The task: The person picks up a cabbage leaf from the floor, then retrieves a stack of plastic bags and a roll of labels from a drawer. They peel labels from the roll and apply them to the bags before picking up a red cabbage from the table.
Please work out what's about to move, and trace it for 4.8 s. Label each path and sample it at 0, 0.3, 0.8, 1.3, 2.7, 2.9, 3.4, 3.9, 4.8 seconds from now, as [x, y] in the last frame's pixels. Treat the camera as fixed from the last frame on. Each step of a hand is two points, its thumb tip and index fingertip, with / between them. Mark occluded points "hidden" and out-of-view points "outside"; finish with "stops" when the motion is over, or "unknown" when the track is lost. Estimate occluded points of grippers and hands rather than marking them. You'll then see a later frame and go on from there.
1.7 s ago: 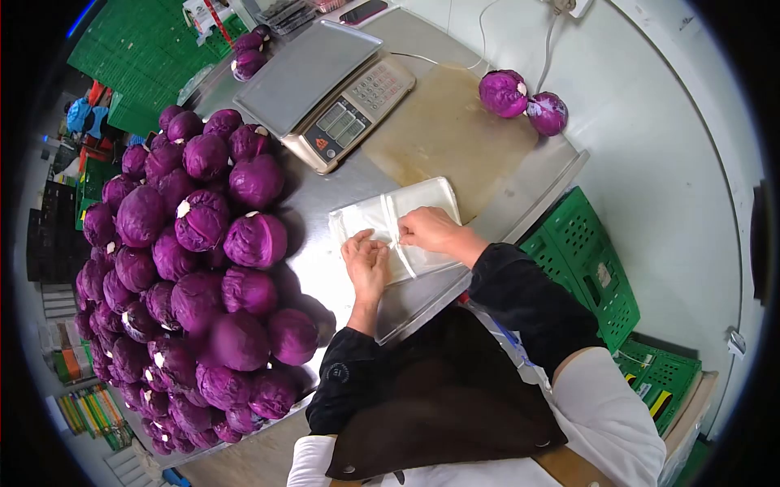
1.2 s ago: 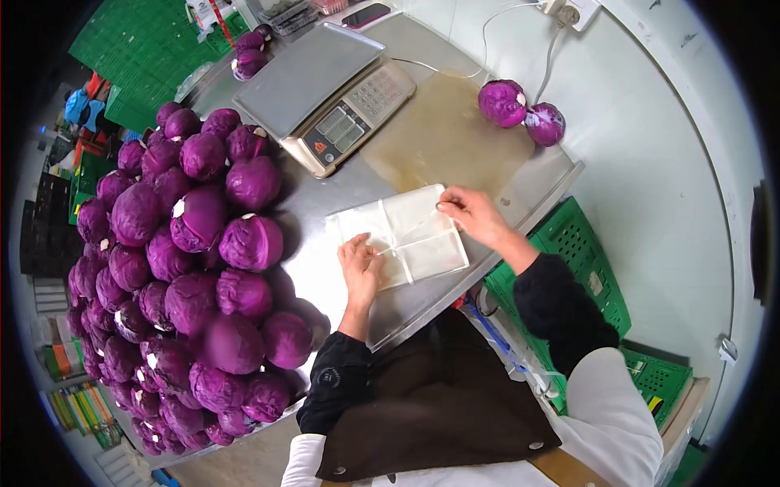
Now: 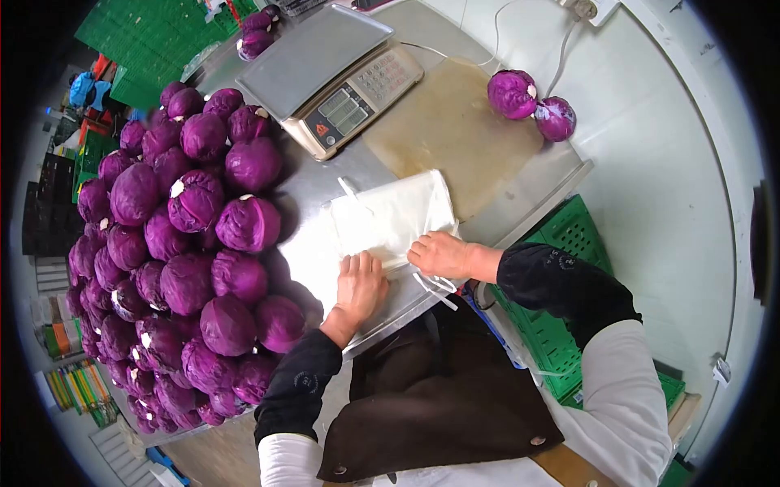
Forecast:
stack of clear plastic bags: [392, 222] [391, 221] [390, 212] [376, 209] [326, 251] [326, 255] [316, 372] [298, 484] [325, 455]
stack of clear plastic bags: hidden hidden [422, 247] [414, 229] [457, 135] stops
white tie string: [434, 285] [434, 285] [434, 285] [434, 285] [434, 285] [434, 189] [439, 263] [353, 425] hidden
left hand: [382, 280]/[375, 267] [383, 273]/[378, 263] [374, 262]/[365, 258] [355, 247]/[349, 247] [279, 295]/[294, 261] [284, 306]/[296, 270] [294, 416]/[293, 394] outside [329, 486]/[322, 472]
right hand: [423, 263]/[421, 258] [424, 264]/[422, 255] [447, 242]/[458, 236] [433, 232]/[436, 235] [427, 223]/[433, 192] [408, 248]/[406, 233] [447, 316]/[446, 310] [350, 425]/[354, 424] [335, 445]/[330, 441]

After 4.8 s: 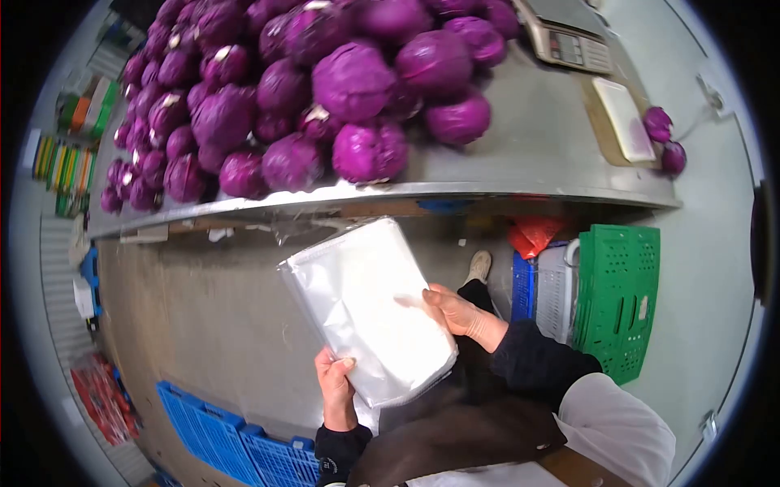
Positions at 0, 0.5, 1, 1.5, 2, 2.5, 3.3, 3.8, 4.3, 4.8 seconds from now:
stack of clear plastic bags: [369, 310] [498, 247] [694, 139] [728, 184] [535, 259] [575, 255] [733, 157] [727, 197] [572, 250] [630, 264]
left hand: [347, 362]/[347, 336] [479, 297]/[468, 267] [674, 175]/[672, 155] [693, 198]/[699, 177] [515, 269]/[510, 266] [580, 245]/[611, 193] [737, 157]/[733, 131] [681, 225]/[695, 201] [550, 273]/[547, 267] [630, 280]/[624, 288]
right hand: [426, 285]/[394, 291] [554, 267]/[540, 245] [706, 225]/[700, 211] [695, 228]/[696, 208] [577, 310]/[587, 296] [596, 263]/[595, 260] [749, 225]/[749, 200] [696, 252]/[688, 243] [609, 303]/[591, 288] [666, 235]/[658, 223]

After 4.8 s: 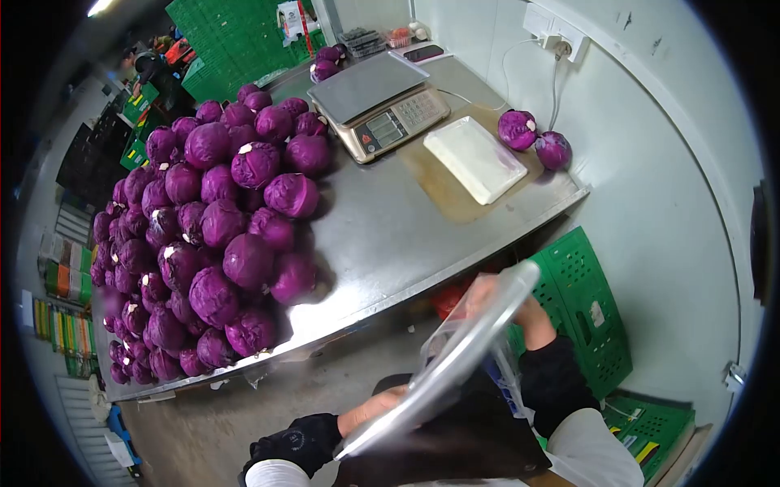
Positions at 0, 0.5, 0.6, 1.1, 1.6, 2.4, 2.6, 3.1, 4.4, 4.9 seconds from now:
stack of clear plastic bags: [451, 359] [389, 248] [388, 242] [384, 241] [386, 243] [388, 234] [381, 239] stops
digital weighing scale: [378, 105] [378, 105] [378, 105] [378, 105] [378, 105] [378, 105] [378, 105] [365, 86] hidden hidden
left hand: [410, 397]/[436, 391] [346, 262]/[351, 260] [335, 254]/[349, 254] [343, 248]/[345, 245] [346, 262]/[351, 258] [393, 243]/[387, 214] [383, 154]/[378, 163] [352, 130]/[364, 135] [629, 336]/[633, 323] [657, 418]/[666, 411]
right hand: [484, 316]/[474, 303] [435, 222]/[434, 225] [431, 219]/[432, 224] [417, 216]/[430, 212] [422, 222]/[429, 208] [428, 184]/[438, 172] [406, 140]/[407, 144] [390, 116]/[390, 119] [549, 411]/[554, 403] outside

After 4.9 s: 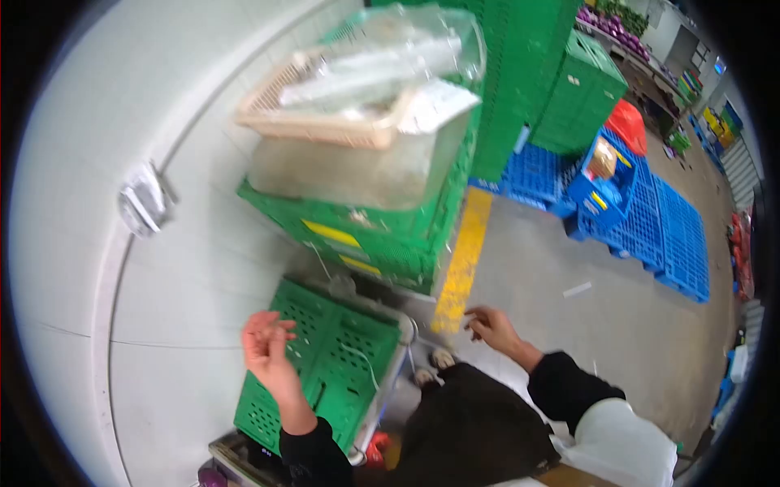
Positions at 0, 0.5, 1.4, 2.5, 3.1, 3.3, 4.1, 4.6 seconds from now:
clear bag of label sheets: [384, 61] [384, 61] [279, 26] outside hidden outside outside [266, 476]
left hand: [276, 330]/[261, 313] [289, 214]/[278, 195] [262, 28]/[240, 30] unknown
right hand: [472, 326]/[466, 316] [474, 196]/[468, 191] [502, 88]/[494, 77] outside outside outside outside [288, 456]/[298, 452]

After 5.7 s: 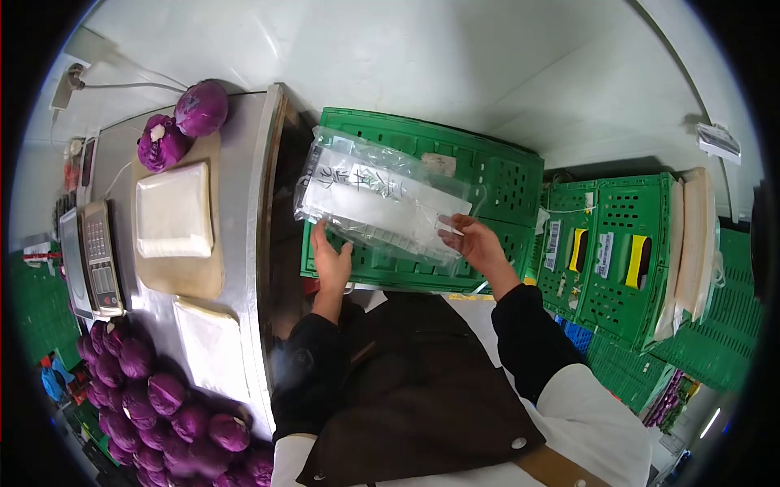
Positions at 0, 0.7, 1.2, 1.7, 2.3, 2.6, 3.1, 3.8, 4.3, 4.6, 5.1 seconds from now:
clear bag of label sheets: [384, 202] [377, 197] [381, 196] [354, 179] stops
folded sheet of green labels: [380, 209] [386, 211] [467, 219] [464, 220] [230, 365] [189, 385] [188, 380] [198, 370] [182, 382] [179, 393] [204, 413]
left hand: [345, 246]/[320, 220] [333, 231]/[310, 200] [332, 232]/[303, 204] [360, 311]/[316, 218] [208, 409]/[214, 394] [193, 436]/[192, 411] [204, 417]/[202, 421] [215, 414]/[207, 404] [206, 430]/[185, 412] [198, 433]/[189, 434] [196, 445]/[207, 445]
right hand: [460, 226]/[452, 212] [429, 227]/[433, 210] [534, 218]/[533, 207] [545, 168]/[521, 154] [230, 331]/[211, 282] [189, 361]/[166, 313] [180, 344]/[166, 314] [192, 334]/[166, 321] [187, 353]/[169, 335] [182, 354]/[174, 349] [184, 364]/[181, 356]

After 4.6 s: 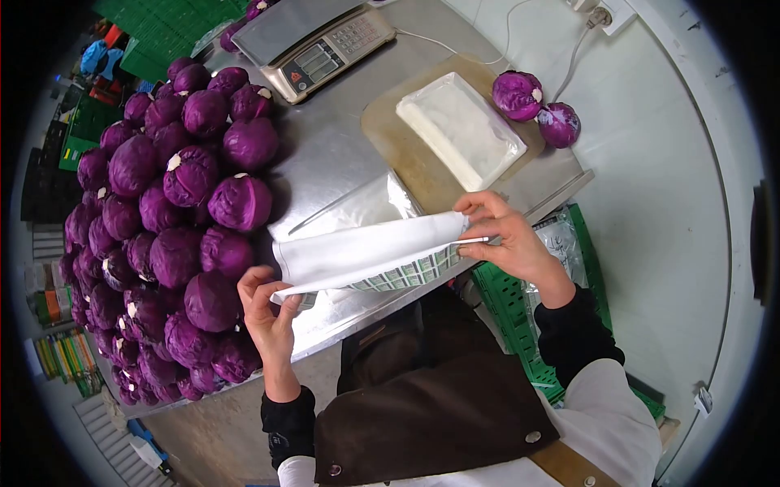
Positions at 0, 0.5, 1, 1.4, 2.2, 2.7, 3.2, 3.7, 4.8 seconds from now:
folded sheet of green labels: [375, 256] [382, 299] [379, 307] [370, 334] [372, 343] [365, 337] [346, 311] [349, 298] [367, 325]
left hand: [299, 295]/[287, 285] [266, 299]/[280, 311] [350, 319]/[327, 282] [344, 327]/[335, 327] [355, 328]/[347, 328] [347, 297]/[348, 313] [333, 278]/[319, 265] [337, 270]/[331, 265] [349, 300]/[344, 285]
right hand: [464, 246]/[457, 234] [461, 256]/[459, 247] [418, 288]/[419, 280] [413, 294]/[409, 296] [369, 323]/[377, 308] [363, 310]/[372, 300] [386, 214]/[396, 216] [390, 207]/[404, 213] [385, 208]/[391, 211]

